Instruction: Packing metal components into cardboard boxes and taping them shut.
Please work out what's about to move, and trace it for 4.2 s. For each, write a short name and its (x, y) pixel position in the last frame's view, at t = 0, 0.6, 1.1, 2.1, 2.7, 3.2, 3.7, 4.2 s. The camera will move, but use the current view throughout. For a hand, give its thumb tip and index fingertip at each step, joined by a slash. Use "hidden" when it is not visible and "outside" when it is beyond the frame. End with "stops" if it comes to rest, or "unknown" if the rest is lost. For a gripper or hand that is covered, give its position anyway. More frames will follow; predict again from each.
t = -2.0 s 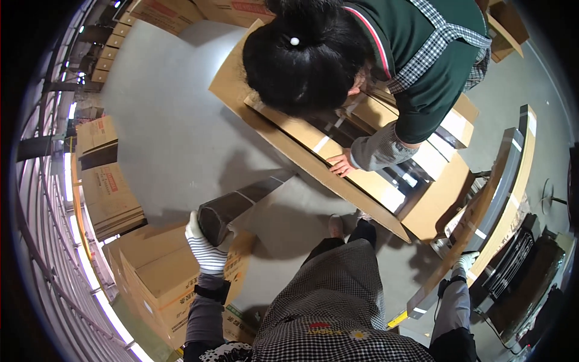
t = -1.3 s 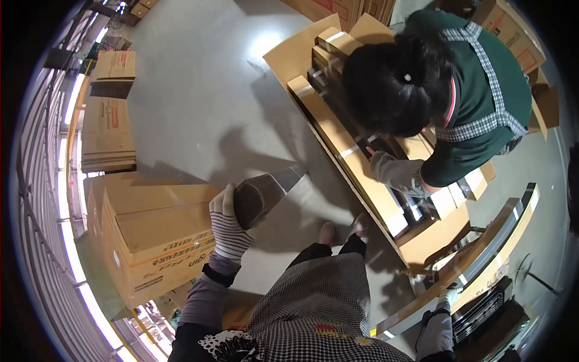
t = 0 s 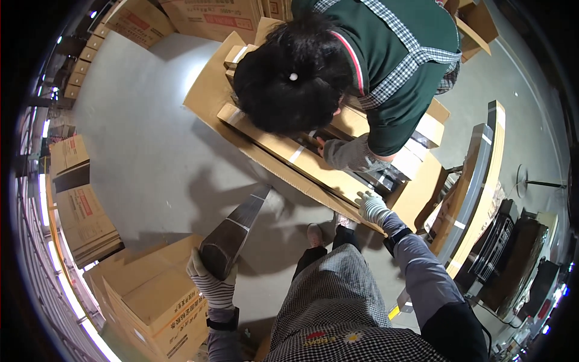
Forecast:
long dark metal bundle with cardboard backing and white straps: (237, 226) (242, 237) (247, 246) (244, 230) (243, 224) (237, 233) (215, 237) (207, 233)
long dark metal bundle with cardboard backing and white straps: (463, 204) (463, 204) (463, 204) (463, 204) (465, 210) (421, 236) (336, 191) (270, 137)
left hand: (231, 264)/(192, 251) (241, 281)/(204, 269) (242, 287)/(217, 283) (238, 272)/(198, 258) (228, 259)/(193, 242) (231, 268)/(195, 259) (212, 273)/(174, 267) (195, 273)/(158, 264)
right hand: (359, 209)/(355, 199) (333, 200)/(333, 181) (318, 178)/(316, 154) (406, 223)/(419, 210) (442, 226)/(461, 223) (415, 302)/(434, 279) (400, 213)/(391, 201) (296, 145)/(297, 142)

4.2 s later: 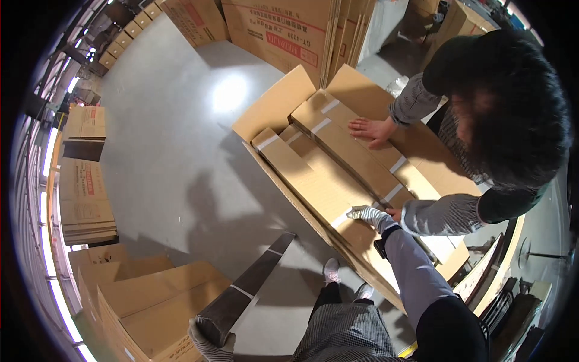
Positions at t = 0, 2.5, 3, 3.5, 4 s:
long dark metal bundle with cardboard backing and white straps: (244, 290) (335, 214) (339, 222) (339, 222) hidden
long dark metal bundle with cardboard backing and white straps: (327, 205) (356, 204) (356, 204) hidden hidden
left hand: (233, 333)/(193, 322) (324, 183)/(331, 185) (248, 251)/(249, 247) (264, 292)/(262, 288) (262, 286)/(262, 280)
right hand: (349, 216)/(347, 211) (377, 228)/(379, 218) (353, 314)/(359, 299) (379, 355)/(386, 349) (363, 360)/(366, 356)

